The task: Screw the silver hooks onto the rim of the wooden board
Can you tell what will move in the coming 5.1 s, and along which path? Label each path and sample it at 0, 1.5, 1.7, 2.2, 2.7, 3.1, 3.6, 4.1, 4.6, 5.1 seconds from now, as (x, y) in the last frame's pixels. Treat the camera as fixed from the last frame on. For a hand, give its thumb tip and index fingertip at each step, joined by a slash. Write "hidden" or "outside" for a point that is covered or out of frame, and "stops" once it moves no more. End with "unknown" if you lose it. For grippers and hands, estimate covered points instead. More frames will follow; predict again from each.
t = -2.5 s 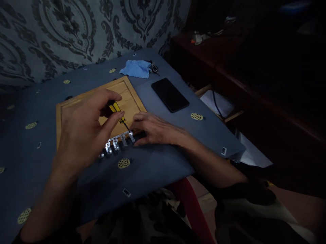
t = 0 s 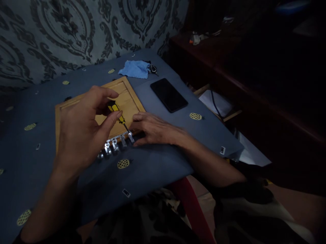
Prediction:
yellow and black screwdriver: (119, 115) (112, 114) (115, 115) (117, 114) (122, 115) (120, 115) stops
left hand: (118, 111)/(121, 98) (111, 109)/(110, 98) (113, 111)/(115, 100) (117, 111)/(118, 100) (125, 109)/(125, 103) (120, 111)/(122, 100) (120, 111)/(122, 102) (116, 111)/(121, 99) (115, 112)/(117, 99) (117, 111)/(118, 101)

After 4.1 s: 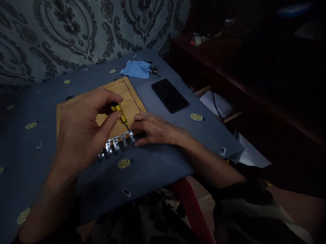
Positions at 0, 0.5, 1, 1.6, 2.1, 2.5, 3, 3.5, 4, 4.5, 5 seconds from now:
yellow and black screwdriver: (121, 115) (118, 114) (120, 114) (126, 118) (125, 116) (119, 114) (117, 115) (118, 116) stops
left hand: (119, 110)/(123, 99) (117, 111)/(119, 99) (119, 110)/(120, 101) (131, 117)/(130, 114) (132, 112)/(125, 112) (126, 109)/(112, 106) (123, 111)/(111, 106) (123, 112)/(113, 108) (125, 112)/(118, 108) (122, 112)/(121, 104) (121, 112)/(123, 103)

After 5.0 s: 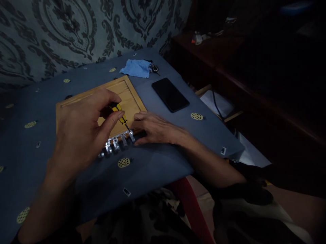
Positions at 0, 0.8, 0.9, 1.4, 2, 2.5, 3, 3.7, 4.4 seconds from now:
left hand: (121, 112)/(123, 102) (119, 112)/(124, 102) (120, 112)/(124, 102) (119, 112)/(122, 101) (117, 112)/(116, 100) (119, 111)/(119, 101) (128, 109)/(126, 99) (127, 109)/(127, 101) (123, 110)/(126, 101)

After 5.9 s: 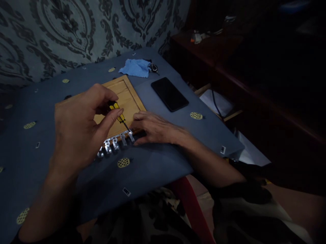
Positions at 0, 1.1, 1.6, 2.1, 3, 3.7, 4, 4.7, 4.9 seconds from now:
yellow and black screwdriver: (119, 113) (121, 114) (114, 113) (117, 114) (120, 114) (120, 113) (120, 114) (118, 115) (109, 112)
left hand: (120, 109)/(119, 100) (121, 111)/(127, 103) (115, 109)/(115, 100) (119, 108)/(119, 100) (124, 106)/(115, 99) (123, 107)/(123, 100) (121, 110)/(122, 100) (118, 111)/(121, 103) (111, 105)/(104, 98)

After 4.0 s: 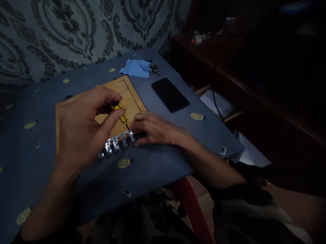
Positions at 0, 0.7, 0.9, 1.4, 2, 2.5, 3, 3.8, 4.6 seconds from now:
yellow and black screwdriver: (121, 115) (119, 115) (110, 112) (115, 114) (119, 114) (120, 116) (121, 116) (120, 115) (114, 113)
left hand: (122, 110)/(123, 100) (119, 112)/(122, 104) (112, 106)/(105, 99) (120, 109)/(110, 101) (121, 108)/(115, 102) (124, 109)/(121, 106) (121, 110)/(122, 104) (121, 111)/(124, 105) (115, 108)/(113, 101)

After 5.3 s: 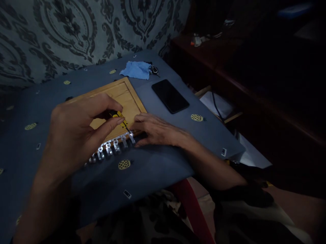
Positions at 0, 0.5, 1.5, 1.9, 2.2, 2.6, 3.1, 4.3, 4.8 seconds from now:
yellow and black screwdriver: (121, 120) (120, 119) (98, 113) (92, 111) (94, 122) (129, 111) (131, 116) (123, 121) (122, 118)
right hand: (134, 145)/(131, 133) (134, 146)/(131, 133) (134, 148)/(129, 131) (133, 149)/(128, 132) (127, 139)/(123, 123) (119, 119)/(119, 112) (124, 120)/(125, 115) (114, 126)/(119, 126) (113, 123)/(117, 120)

